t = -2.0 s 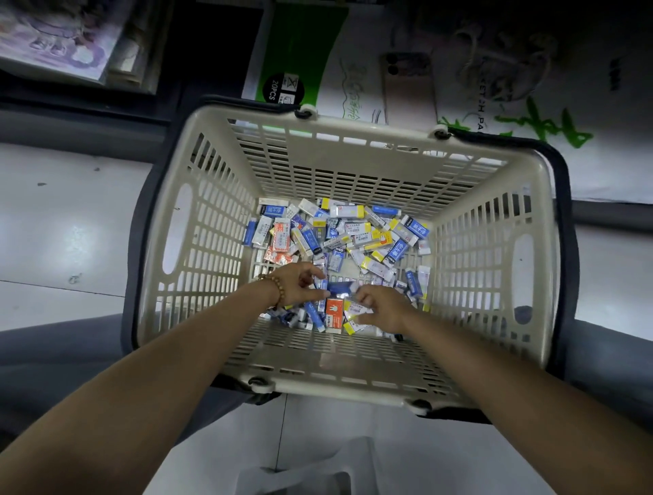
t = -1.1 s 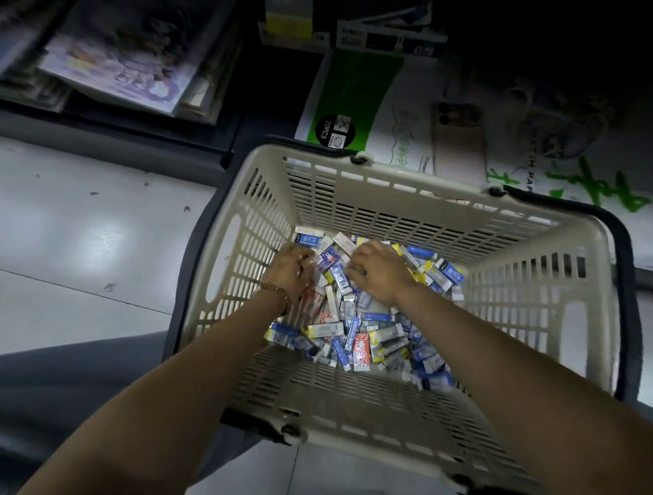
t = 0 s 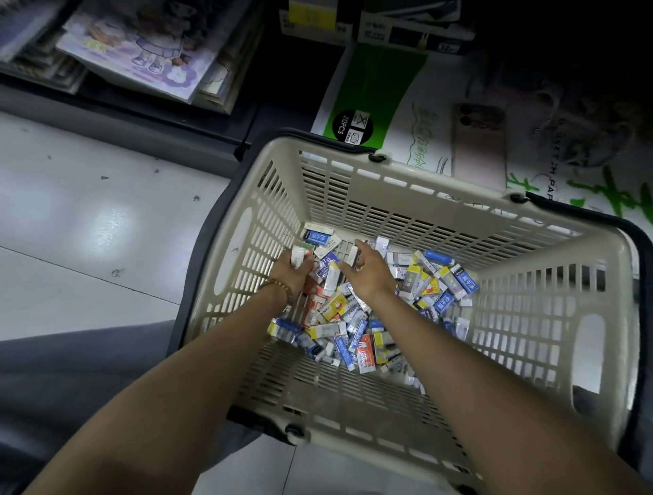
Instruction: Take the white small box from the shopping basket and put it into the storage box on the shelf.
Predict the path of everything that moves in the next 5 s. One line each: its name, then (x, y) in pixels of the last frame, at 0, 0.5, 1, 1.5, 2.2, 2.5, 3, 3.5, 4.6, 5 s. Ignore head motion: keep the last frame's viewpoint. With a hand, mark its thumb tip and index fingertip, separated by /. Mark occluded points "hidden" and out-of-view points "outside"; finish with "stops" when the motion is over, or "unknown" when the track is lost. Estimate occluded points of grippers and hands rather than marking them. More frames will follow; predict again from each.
bunch of small white boxes: (298, 256) (315, 263) (290, 278) (296, 278) (315, 284) (332, 295) (308, 282) (295, 281) (339, 295) (328, 291)
left hand: (312, 254)/(309, 260) (331, 258)/(325, 271) (302, 278)/(301, 281) (316, 278)/(313, 280) (329, 257)/(334, 269) (360, 292)/(362, 288) (329, 271)/(316, 267) (314, 264)/(315, 264) (360, 288)/(356, 279) (349, 284)/(343, 278)
right hand: (338, 259)/(355, 239) (333, 257)/(334, 253) (311, 255)/(321, 254) (320, 247)/(320, 243) (386, 261)/(380, 257) (399, 271)/(387, 266) (376, 302)/(390, 270) (433, 276)/(438, 265) (392, 289)/(386, 287) (433, 369)/(435, 361)

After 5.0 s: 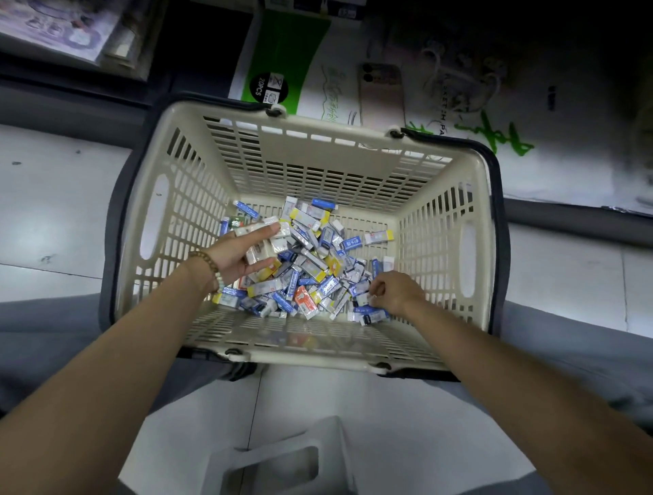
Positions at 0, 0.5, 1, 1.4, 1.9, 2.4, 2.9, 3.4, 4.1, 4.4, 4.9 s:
bunch of small white boxes: (264, 239) (270, 248) (267, 168) outside outside outside outside outside outside outside outside
small white boxes: hidden hidden (368, 194) outside outside outside outside (383, 0) outside outside outside
left hand: (280, 227)/(279, 229) (284, 230)/(287, 234) (294, 149)/(303, 159) outside outside outside outside outside/(362, 5) outside unknown
right hand: (369, 301)/(371, 295) (359, 311)/(370, 302) (374, 189)/(365, 178) outside outside outside outside outside unknown

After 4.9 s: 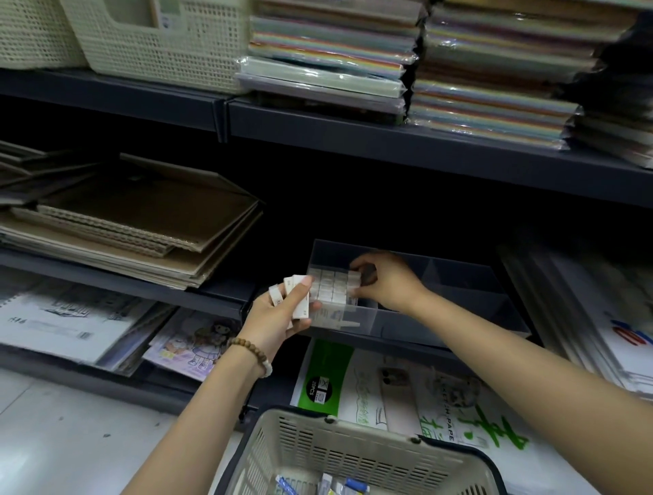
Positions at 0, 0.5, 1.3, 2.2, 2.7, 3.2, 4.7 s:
bunch of small white boxes: (293, 296) (304, 308) (341, 305) (351, 333) (362, 329) (348, 316) (360, 285)
left hand: (308, 276)/(312, 280) (318, 302)/(326, 298) (332, 306)/(338, 296) (338, 311)/(348, 311) (318, 307)/(324, 310) (339, 307)/(350, 312) (357, 320)/(346, 276)
right hand: (349, 291)/(350, 264) (354, 287)/(350, 271) (355, 294)/(342, 286) (356, 324)/(346, 310) (369, 316)/(361, 311) (362, 309)/(356, 301) (366, 279)/(360, 261)

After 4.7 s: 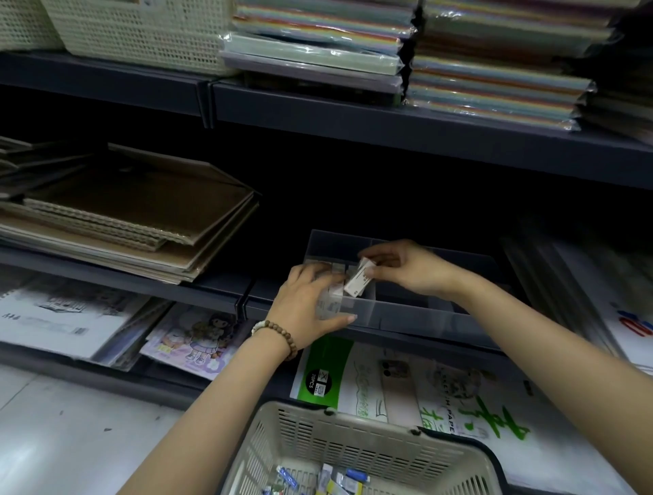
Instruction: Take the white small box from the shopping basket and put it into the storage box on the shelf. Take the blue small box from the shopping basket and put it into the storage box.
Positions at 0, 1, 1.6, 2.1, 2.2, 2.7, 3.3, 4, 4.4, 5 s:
bunch of small white boxes: (358, 278) (353, 283) (353, 287) (353, 294) (353, 293) (347, 291) (347, 291) hidden hidden hidden
left hand: (355, 314)/(344, 269) (326, 277)/(298, 252) (317, 281)/(304, 258) (319, 284)/(309, 261) (316, 285)/(309, 262) (305, 294)/(294, 270) outside outside outside outside
right hand: (364, 271)/(358, 253) (347, 281)/(352, 288) (347, 278)/(352, 276) (347, 289)/(349, 296) (345, 289)/(349, 298) (366, 272)/(364, 259) outside outside outside outside

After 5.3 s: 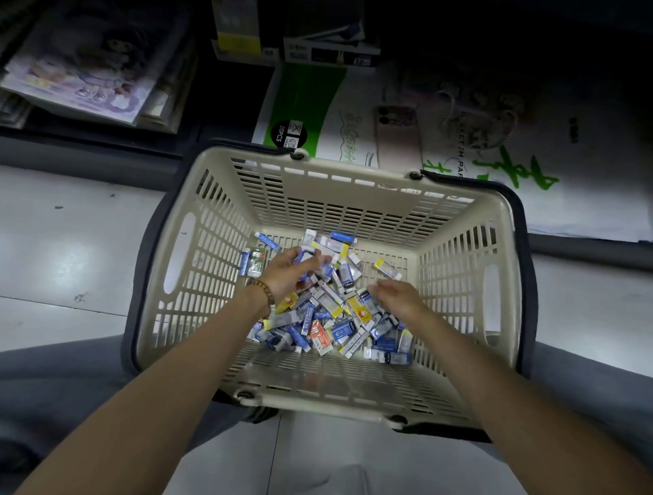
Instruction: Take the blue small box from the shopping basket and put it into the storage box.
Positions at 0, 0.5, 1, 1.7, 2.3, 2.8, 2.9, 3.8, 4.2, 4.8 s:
bunch of small blue boxes: (311, 267) (292, 280) (282, 277) (261, 269) (275, 280) (280, 278) (281, 275) (284, 286) (287, 272) (289, 267)
left hand: (325, 253)/(308, 251) (298, 253)/(297, 268) (296, 268)/(294, 270) (283, 264)/(282, 249) (293, 267)/(293, 267) (294, 254)/(284, 280) (294, 254)/(290, 275) (300, 283)/(281, 266) (302, 267)/(280, 263) (298, 261)/(291, 261)
right hand: (367, 285)/(374, 284) (341, 264)/(343, 257) (317, 252)/(309, 252) (319, 274)/(314, 265) (340, 312)/(340, 304) (327, 297)/(333, 293) (329, 266)/(337, 260) (304, 269)/(309, 267) (346, 275)/(351, 265) (351, 276)/(357, 282)

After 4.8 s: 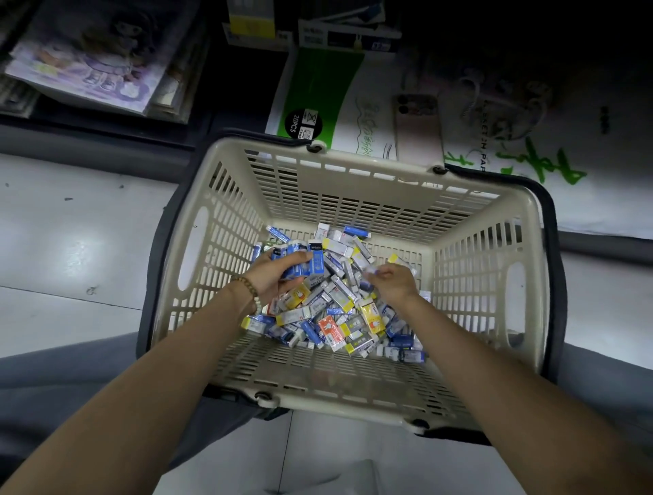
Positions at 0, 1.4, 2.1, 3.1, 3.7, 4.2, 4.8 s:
bunch of small blue boxes: (303, 262) outside outside outside outside outside outside
left hand: (313, 257)/(304, 256) outside unknown
right hand: (364, 272)/(371, 277) outside unknown

